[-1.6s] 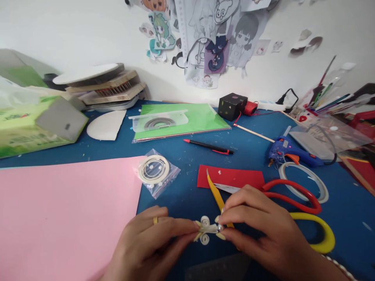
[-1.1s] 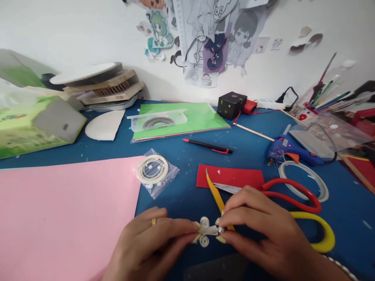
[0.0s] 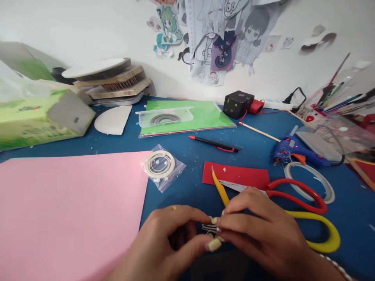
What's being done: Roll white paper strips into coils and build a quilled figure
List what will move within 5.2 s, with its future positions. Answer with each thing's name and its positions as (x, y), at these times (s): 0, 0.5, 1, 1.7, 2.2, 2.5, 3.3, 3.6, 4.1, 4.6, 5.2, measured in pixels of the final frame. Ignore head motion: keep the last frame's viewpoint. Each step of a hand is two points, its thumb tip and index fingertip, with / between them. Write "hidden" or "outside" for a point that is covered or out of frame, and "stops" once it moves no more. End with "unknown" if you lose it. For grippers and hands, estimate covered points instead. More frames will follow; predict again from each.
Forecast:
white quilled paper figure: (209, 228) (210, 224) (211, 228) (216, 217) (216, 216) (215, 217) (215, 219) (214, 220) (214, 220) (213, 219) (213, 237)
left hand: (212, 232)/(212, 228) (214, 232)/(212, 236) (202, 222)/(199, 224) (199, 218)/(208, 217) (201, 221)/(205, 221) (203, 221)/(211, 222) (207, 224)/(212, 223) (210, 225)/(203, 205) (211, 227)/(202, 205) (209, 224)/(200, 204) (210, 236)/(204, 215)
right hand: (225, 230)/(218, 228) (222, 231)/(213, 225) (221, 227)/(220, 226) (231, 220)/(226, 220) (231, 219)/(227, 219) (230, 218)/(226, 218) (229, 220)/(223, 219) (229, 220)/(223, 222) (230, 221)/(224, 222) (233, 220)/(229, 217) (254, 197)/(246, 201)

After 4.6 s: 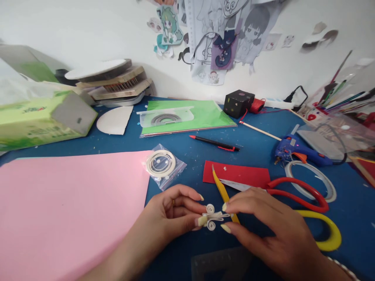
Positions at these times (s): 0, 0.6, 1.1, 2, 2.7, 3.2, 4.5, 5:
white quilled paper figure: (213, 217) (213, 234) (213, 232) (215, 233) (216, 230) (213, 231) (216, 221) (217, 222)
left hand: (209, 222)/(200, 202) (211, 233)/(204, 213) (209, 234)/(203, 214) (210, 236)/(203, 215) (209, 235)/(204, 214) (215, 231)/(205, 216) (210, 220)/(215, 224) (209, 223)/(215, 222)
right hand: (233, 218)/(229, 215) (253, 195)/(246, 199) (223, 245)/(224, 229) (226, 228)/(224, 232) (227, 228)/(225, 231) (223, 227)/(221, 230) (226, 219)/(224, 222) (228, 220)/(227, 223)

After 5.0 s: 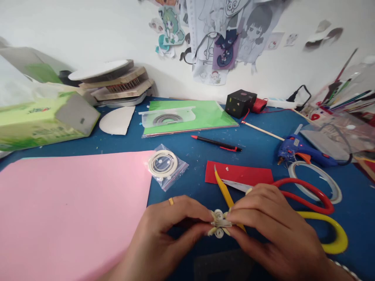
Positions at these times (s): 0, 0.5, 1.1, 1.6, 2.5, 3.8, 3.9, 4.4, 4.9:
left hand: (211, 223)/(218, 223) (209, 226)/(216, 229) (210, 231)/(220, 233) (208, 229)/(219, 234) (207, 229)/(218, 231) (204, 225)/(216, 229) (203, 226)/(215, 227) (206, 229)/(217, 232) (205, 229)/(219, 234)
right hand: (231, 221)/(230, 224) (232, 224)/(231, 224) (234, 224)/(233, 224) (235, 224)/(234, 224) (236, 223)/(234, 224) (249, 227)/(239, 216) (249, 224)/(239, 216) (234, 223)/(231, 223) (236, 223)/(232, 222)

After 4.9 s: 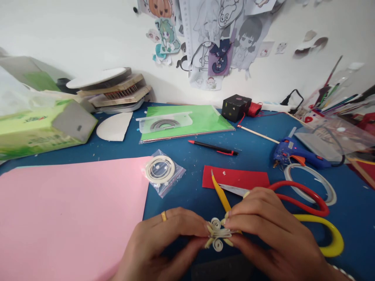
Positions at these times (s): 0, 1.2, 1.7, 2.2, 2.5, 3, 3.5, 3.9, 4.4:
white quilled paper figure: (218, 233) (219, 233) (220, 238) (220, 244) (214, 229) (213, 227) (216, 219) (215, 228) (219, 230)
left hand: (202, 237)/(215, 241) (205, 235)/(216, 237) (215, 241)/(209, 215) (218, 242)/(214, 227) (210, 230)/(207, 209) (219, 244)/(218, 219) (213, 224)/(218, 220) (218, 241)/(214, 233) (222, 243)/(222, 238)
right hand: (233, 229)/(229, 229) (233, 233)/(226, 223) (224, 240)/(216, 237) (236, 250)/(235, 247) (235, 242)/(231, 240) (230, 243)/(225, 239) (230, 244)/(223, 239) (229, 252)/(224, 249) (231, 255)/(220, 250)

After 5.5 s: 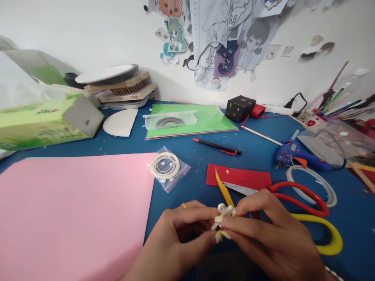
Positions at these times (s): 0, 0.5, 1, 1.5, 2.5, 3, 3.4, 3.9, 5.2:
white quilled paper figure: (224, 215) (221, 213) (224, 221) (228, 245) (228, 245) (229, 248) (231, 250) (229, 249) (229, 235)
left hand: (225, 235)/(233, 221) (222, 226)/(228, 220) (223, 229)/(233, 226) (222, 242)/(241, 243) (234, 243)/(244, 257) (237, 246)/(246, 256) (229, 240)/(234, 245) (231, 239)/(236, 255) (224, 232)/(233, 232)
right hand: (234, 228)/(221, 222) (239, 228)/(219, 217) (234, 232)/(222, 226) (237, 245)/(227, 243) (232, 247)/(230, 243) (232, 243)/(227, 243) (239, 250)/(224, 236) (242, 253)/(223, 241) (235, 251)/(235, 217)

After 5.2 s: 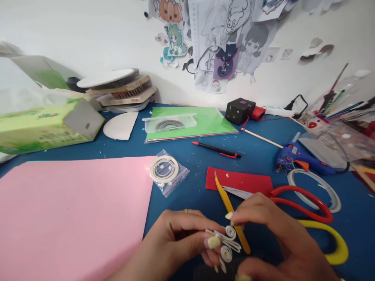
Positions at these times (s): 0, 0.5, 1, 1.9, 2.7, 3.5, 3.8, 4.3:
white quilled paper figure: (227, 243) (226, 241) (226, 239) (226, 243) (218, 238) (207, 230) (208, 227) (199, 209)
left hand: (223, 240)/(232, 240) (219, 234)/(232, 234) (216, 237)/(222, 233) (212, 239)/(221, 244) (211, 233)/(219, 239) (197, 222)/(204, 223) (196, 220)/(201, 226) (188, 209)/(193, 211)
right hand: (234, 260)/(234, 224) (229, 257)/(226, 229) (230, 259)/(227, 230) (230, 262)/(225, 229) (216, 233)/(223, 233) (235, 214)/(233, 215) (236, 213)/(232, 214) (229, 223)/(215, 223)

